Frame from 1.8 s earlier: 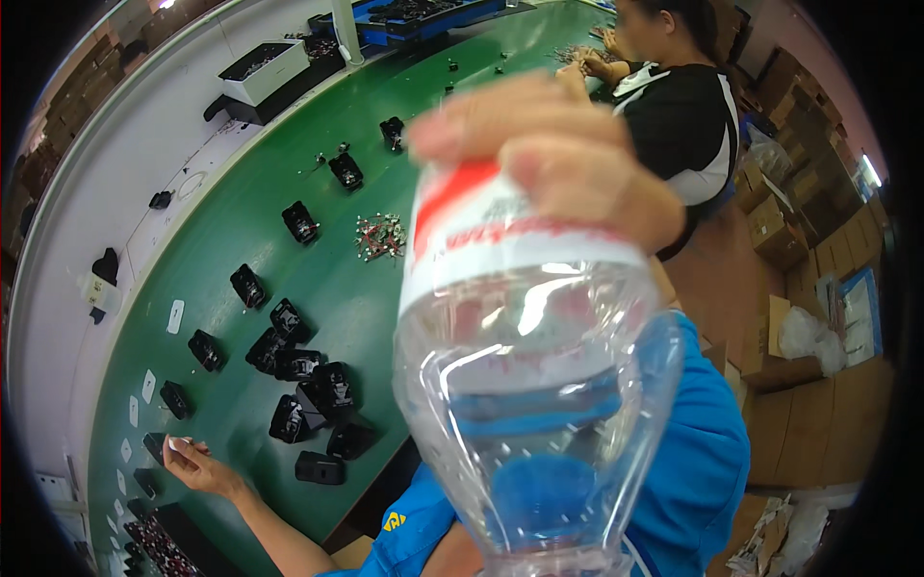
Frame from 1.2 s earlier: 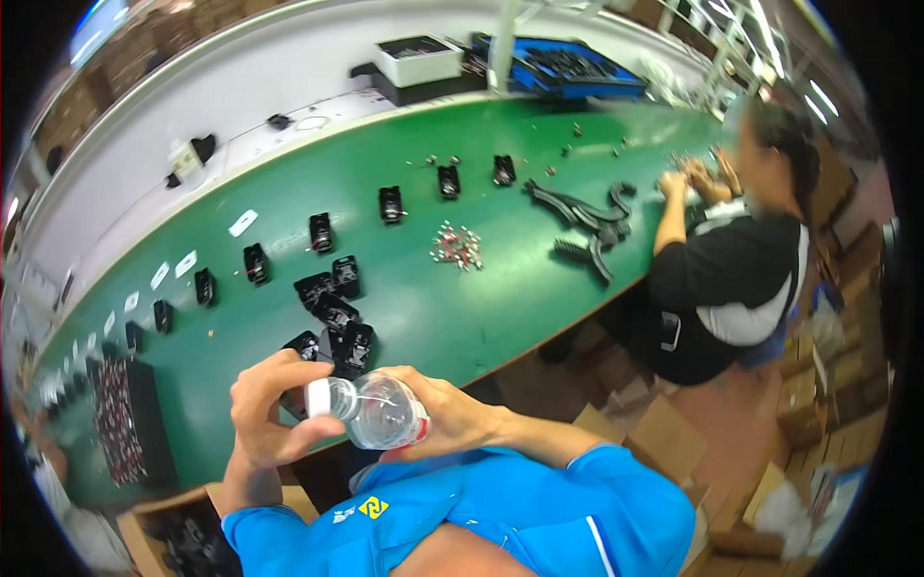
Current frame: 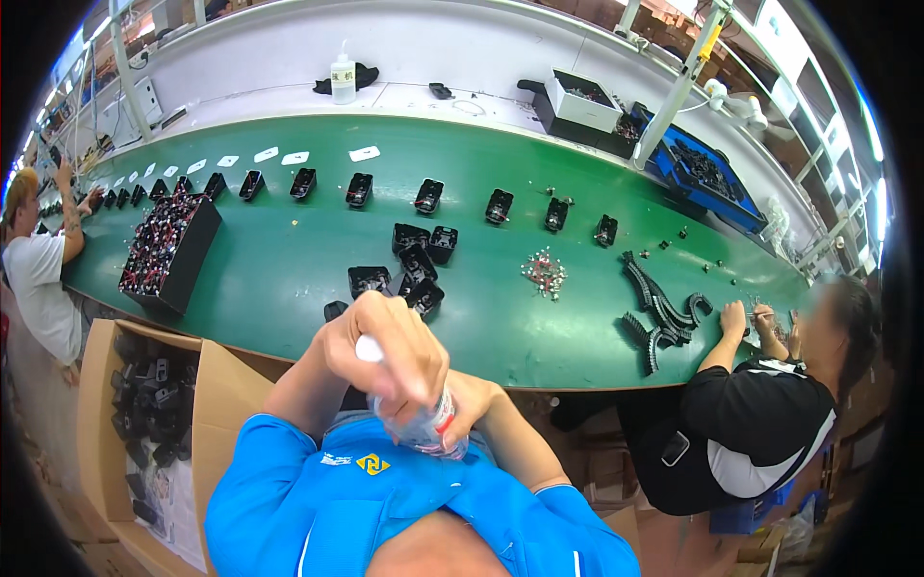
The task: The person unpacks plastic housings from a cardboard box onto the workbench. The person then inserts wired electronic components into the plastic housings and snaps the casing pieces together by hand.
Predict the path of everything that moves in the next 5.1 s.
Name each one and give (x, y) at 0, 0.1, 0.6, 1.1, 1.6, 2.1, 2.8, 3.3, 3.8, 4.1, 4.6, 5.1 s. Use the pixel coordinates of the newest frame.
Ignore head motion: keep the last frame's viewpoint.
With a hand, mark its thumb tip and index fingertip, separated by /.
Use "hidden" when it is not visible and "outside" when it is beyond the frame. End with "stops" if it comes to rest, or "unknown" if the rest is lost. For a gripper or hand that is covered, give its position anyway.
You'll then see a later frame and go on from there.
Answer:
clear plastic water bottle: (419, 418) (415, 411) (305, 414) (293, 414) hidden hidden hidden hidden hidden hidden hidden hidden
white bottle cap: (370, 349) (358, 344) (249, 375) (276, 401) hidden hidden hidden hidden hidden hidden hidden hidden
large open cardboard box: (166, 447) (166, 447) (166, 447) (166, 447) (166, 447) (166, 447) (166, 447) (166, 447) (188, 447) (179, 456) (181, 447) (197, 447)
left hand: (399, 370)/(427, 380) (393, 354)/(419, 361) (287, 361)/(298, 334) (290, 395)/(276, 393) (321, 367)/(318, 359) (337, 287)/(354, 289) (380, 394)/(384, 399) (364, 429)/(365, 431) (223, 459)/(191, 440) (223, 470)/(210, 459) (256, 495)/(251, 486) (142, 490)/(143, 497)
right hand: (431, 444)/(388, 393) (422, 440)/(382, 387) (312, 446)/(291, 385) (314, 434)/(298, 390) (340, 430)/(337, 415) (419, 441)/(418, 444) (401, 394)/(409, 391) (327, 402)/(334, 404) (334, 443)/(330, 439) (317, 450)/(313, 447) (236, 424)/(228, 416) (184, 403)/(177, 357)

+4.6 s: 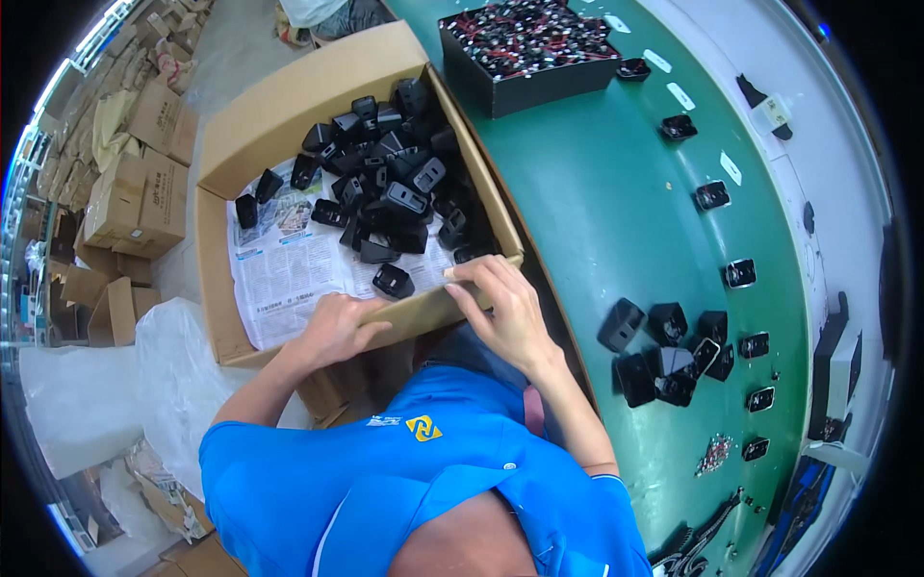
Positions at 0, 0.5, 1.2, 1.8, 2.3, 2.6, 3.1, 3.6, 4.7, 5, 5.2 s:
large open cardboard box: (354, 209) (370, 220) stops
bunch of black plastic housings: (361, 144) (362, 129) (364, 131) (368, 152) (364, 146) (419, 120) (601, 143) (609, 155) (599, 161) stops
left hand: (384, 328)/(385, 310) (260, 182)/(253, 185) (310, 137)/(330, 130) (339, 164)/(354, 158) (351, 179)/(346, 140) (391, 158)/(386, 96) (586, 148)/(586, 106) (580, 156)/(579, 106) (322, 161)/(321, 138) (315, 202)/(317, 178) (340, 204)/(343, 181)
right hand: (456, 283)/(455, 267) (398, 174)/(435, 130) (384, 152)/(421, 100) (380, 173)/(396, 110) (375, 175)/(380, 106) (442, 169)/(474, 70) (589, 161)/(640, 154) (615, 170)/(650, 169) (331, 475)/(274, 456) (296, 509)/(237, 501) (283, 519)/(237, 512)

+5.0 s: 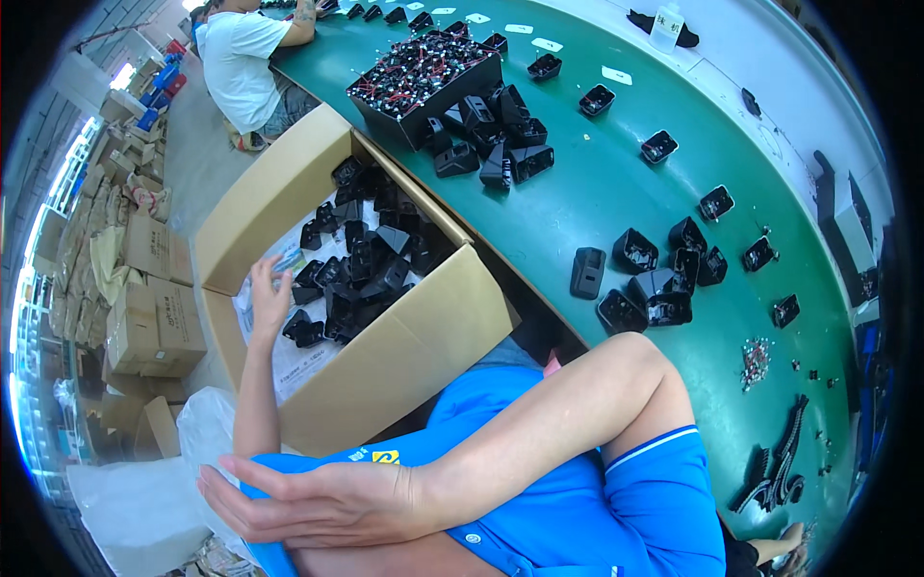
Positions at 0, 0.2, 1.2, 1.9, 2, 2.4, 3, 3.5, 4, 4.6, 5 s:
bunch of black plastic housings: hidden hidden (361, 294) (360, 270) (358, 270) (354, 270) (315, 221) (531, 127) (563, 146) (556, 171) (541, 160)
left hand: (285, 279)/(279, 259) (305, 274)/(301, 254) (322, 309)/(328, 311) (344, 268)/(352, 256) (345, 270)/(351, 258) (339, 263)/(345, 251) (309, 205)/(323, 193) (525, 108)/(529, 108) (576, 161)/(541, 112) (472, 192)/(449, 149) (409, 347)/(397, 337)
right hand: (286, 506)/(234, 503) (277, 518)/(237, 515) (373, 278)/(387, 223) (370, 288)/(366, 229) (370, 288)/(366, 230) (367, 291)/(361, 231) (333, 231)/(322, 174) (534, 143)/(533, 84) (575, 178)/(571, 112) (567, 188)/(571, 119) (564, 170)/(568, 106)

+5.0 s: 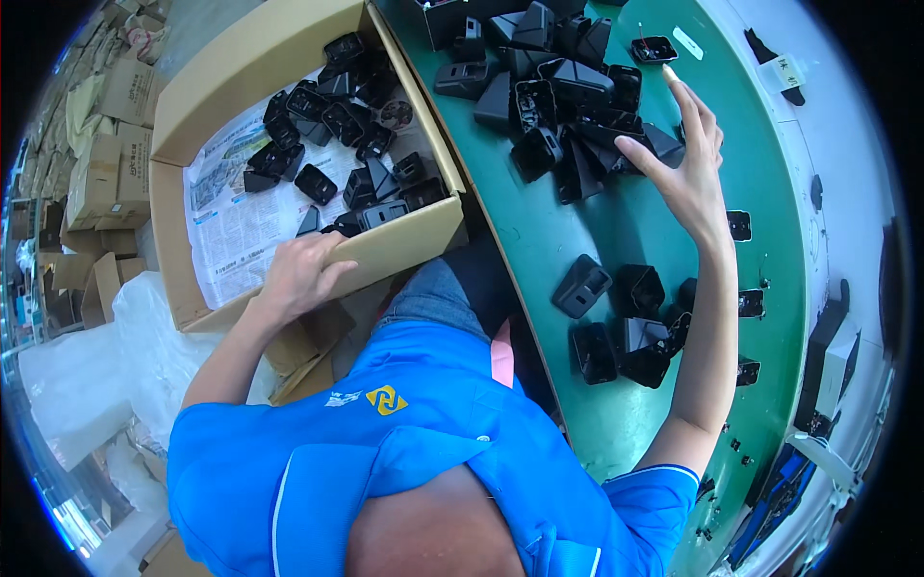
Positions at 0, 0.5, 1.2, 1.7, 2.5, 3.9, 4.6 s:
bunch of black plastic housings: hidden hidden (315, 99) (337, 68) (295, 55) (642, 190) (650, 201)
bunch of black plastic housings: hidden hidden hidden hidden hidden (349, 153) (329, 168)
left hand: (350, 272)/(340, 255) (358, 260)/(346, 256) (273, 127)/(285, 118) (300, 75)/(321, 74) (266, 59)/(298, 44) (597, 196)/(633, 188) (268, 153)/(275, 142)
right hand: (612, 147)/(655, 77) (436, 108)/(426, 63) (331, 96)/(358, 54) (319, 91)/(352, 50) (298, 92)/(295, 40) (637, 253)/(662, 208) (357, 197)/(370, 151)

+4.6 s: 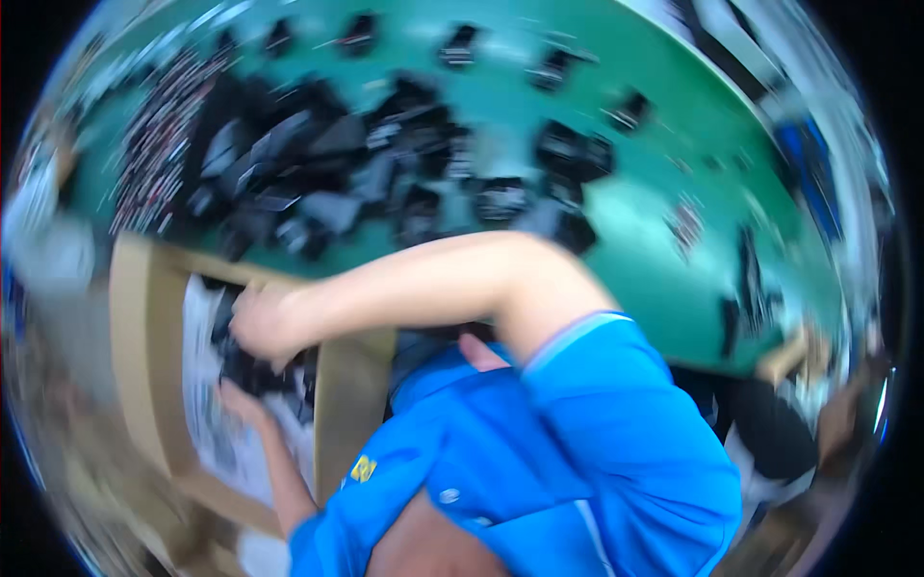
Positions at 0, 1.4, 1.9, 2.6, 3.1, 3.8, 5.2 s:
bunch of black plastic housings: (257, 361) (262, 343) (161, 328) (459, 164) (472, 150) (459, 157) (459, 157)
black plastic housing: hidden hidden hidden hidden hidden (633, 202) (626, 221)
small bunch of black plastic housings: hidden hidden hidden (287, 401) (287, 401) (287, 401) (285, 379)
left hand: (219, 394)/(215, 381) (242, 339)/(244, 314) (168, 357)/(143, 332) (491, 184)/(450, 114) (469, 155)/(450, 114) (555, 300)/(549, 236) (303, 383)/(292, 355)
right hand: (286, 362)/(259, 329) (294, 353)/(249, 322) (195, 347)/(166, 337) (480, 220)/(458, 140) (511, 187)/(501, 117) (608, 207)/(620, 160) (650, 215)/(658, 201)

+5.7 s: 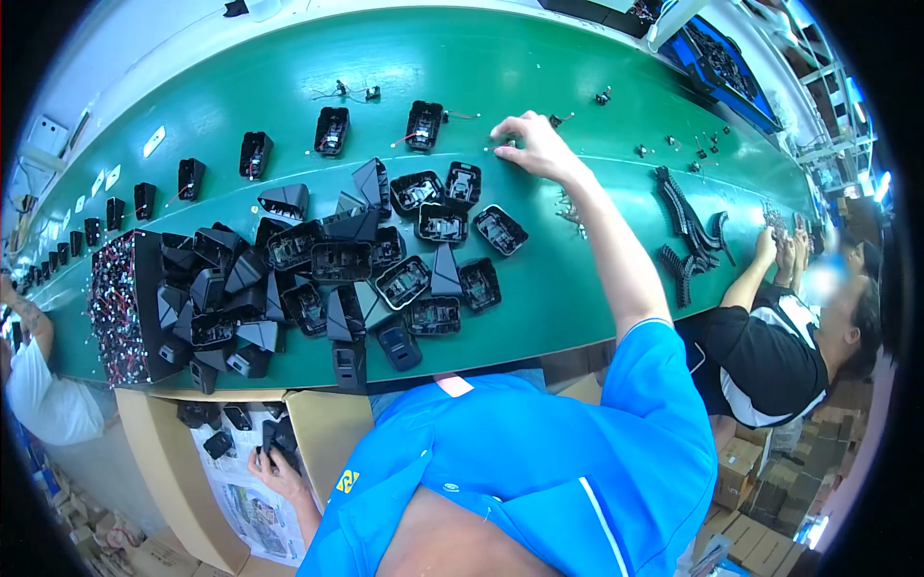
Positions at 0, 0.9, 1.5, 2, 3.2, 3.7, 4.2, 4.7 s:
small bunch of black plastic housings: (279, 441) (246, 288) (243, 277) hidden hidden hidden hidden hidden
small wired electronic components: (510, 140) (389, 66) (337, 90) (429, 63) (422, 44) (133, 310) hidden hidden
left hand: (272, 453)/(264, 448) (267, 290)/(252, 250) (263, 289)/(232, 251) (231, 274)/(213, 252) (244, 213)/(279, 181) (110, 308)/(110, 293) (130, 313)/(111, 300) (197, 415)/(184, 437)
right hand: (513, 138)/(507, 122) (388, 75)/(383, 69) (333, 107)/(327, 97) (407, 68)/(412, 64) (409, 69)/(406, 61) (274, 259)/(221, 221) (465, 164)/(437, 118) (552, 120)/(535, 92)

